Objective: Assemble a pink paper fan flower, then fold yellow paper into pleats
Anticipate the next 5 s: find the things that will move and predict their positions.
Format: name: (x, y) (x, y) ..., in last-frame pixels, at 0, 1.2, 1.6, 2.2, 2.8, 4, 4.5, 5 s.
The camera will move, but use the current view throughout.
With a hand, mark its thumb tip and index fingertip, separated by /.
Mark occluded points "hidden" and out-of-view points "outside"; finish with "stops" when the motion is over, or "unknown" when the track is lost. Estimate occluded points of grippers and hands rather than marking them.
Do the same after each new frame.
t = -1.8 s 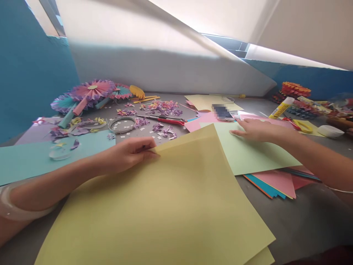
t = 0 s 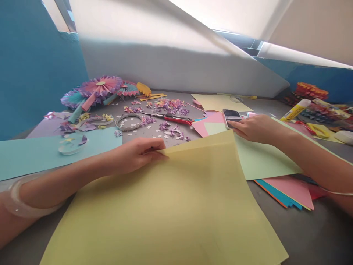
folded yellow paper sheet: (170, 208) hidden (131, 199) (139, 197) (145, 173) (165, 184) (202, 153) (195, 176)
light green paper sheet: (268, 153) (266, 134) (272, 134) (280, 132) (262, 137) stops
right hand: (232, 128)/(228, 126) (253, 146)/(262, 158) unknown

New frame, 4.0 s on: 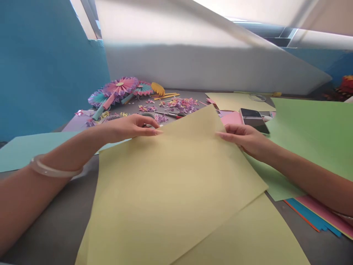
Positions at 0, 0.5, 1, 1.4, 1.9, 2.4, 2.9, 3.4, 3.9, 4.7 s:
folded yellow paper sheet: (171, 184) (212, 156) (202, 180) (199, 172) (200, 187) (202, 191) (199, 192) (201, 195) stops
left hand: (162, 134)/(158, 134) (163, 130)/(157, 138) (178, 139)/(187, 140) (183, 148)/(186, 136) (183, 140)/(186, 142) (181, 138)/(185, 141) (180, 137)/(183, 147) (181, 138)/(184, 146) (181, 139)/(179, 150) (182, 139)/(182, 150)
right hand: (219, 133)/(214, 134) (252, 112)/(247, 95) (214, 156)/(194, 135) (213, 133)/(213, 117) (207, 142)/(214, 121) (210, 136)/(206, 140) (207, 147)/(206, 148) (207, 149)/(204, 149) (210, 145)/(208, 150) (210, 144)/(210, 152)

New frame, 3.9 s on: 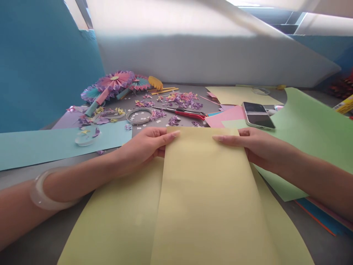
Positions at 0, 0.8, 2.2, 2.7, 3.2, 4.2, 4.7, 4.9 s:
folded yellow paper sheet: (207, 195) (209, 195) (202, 194) (200, 192) (202, 188) (204, 177) stops
left hand: (184, 134)/(181, 147) (185, 135)/(185, 147) (181, 134)/(176, 148) (180, 131)/(182, 140) (179, 129)/(180, 138) (185, 139)/(181, 153) stops
right hand: (216, 140)/(213, 147) (216, 139)/(215, 148) (226, 125)/(218, 136) (223, 130)/(230, 150) (219, 144)/(226, 155) (221, 137)/(217, 141) stops

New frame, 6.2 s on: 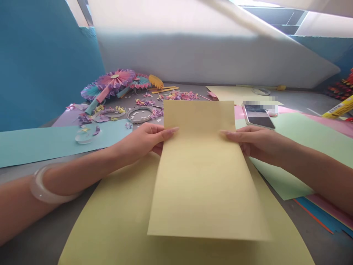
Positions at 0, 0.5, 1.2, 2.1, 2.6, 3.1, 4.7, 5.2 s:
folded yellow paper sheet: (203, 168) (203, 166) (198, 153) (195, 142) (190, 136) (186, 130) (198, 140) (175, 212)
left hand: (181, 131)/(178, 148) (181, 130)/(181, 146) (178, 126)/(178, 140) (173, 120)/(174, 134) (169, 114)/(172, 128) (163, 110)/(167, 123) (169, 113)/(173, 129) (179, 163)/(163, 175)
right hand: (225, 134)/(228, 149) (224, 136)/(236, 146) (220, 141)/(223, 156) (219, 145)/(219, 159) (218, 142)/(217, 160) (218, 141)/(223, 163) (227, 130)/(224, 156) (244, 123)/(232, 160)

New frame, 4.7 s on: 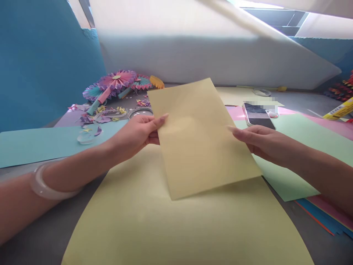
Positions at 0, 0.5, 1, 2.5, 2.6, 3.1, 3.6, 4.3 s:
folded yellow paper sheet: (199, 140) (176, 211) (157, 198) (172, 229) (172, 230) (174, 225) (164, 210) (154, 187)
red and black utility knife: hidden (186, 112) (186, 112) (186, 112) (186, 112) (186, 112) (186, 112) (233, 98)
left hand: (171, 114)/(175, 130) (180, 163)/(165, 175) (176, 153)/(158, 154) (187, 187)/(161, 182) (187, 188)/(161, 182) (189, 179)/(164, 177) (180, 162)/(159, 165) (173, 138)/(157, 141)
right hand: (228, 130)/(225, 156) (245, 123)/(233, 160) (215, 158)/(203, 135) (202, 134)/(189, 122) (200, 135)/(190, 124) (202, 137)/(195, 129) (193, 118)/(192, 110) (234, 113)/(240, 101)

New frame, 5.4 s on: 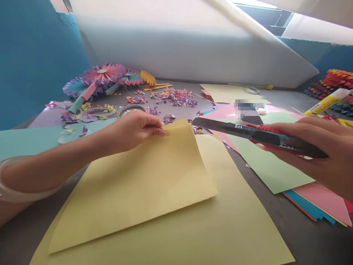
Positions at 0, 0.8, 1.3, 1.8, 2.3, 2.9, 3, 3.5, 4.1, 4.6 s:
folded yellow paper sheet: (138, 180) (141, 184) (144, 187) (147, 182) (147, 182) (148, 178) (151, 168) (151, 166) stops
red and black utility knife: hidden (247, 162) (246, 162) (248, 164) (247, 165) (247, 164) (245, 161) (243, 162) (245, 163) (241, 166)
left hand: (165, 132)/(160, 139) (166, 133)/(155, 141) (198, 229)/(219, 176) (194, 213)/(218, 176) (192, 223)/(220, 185) (193, 202)/(221, 172) (191, 191)/(219, 168) (196, 211)/(221, 172) (196, 209)/(220, 171) (197, 209)/(214, 165)

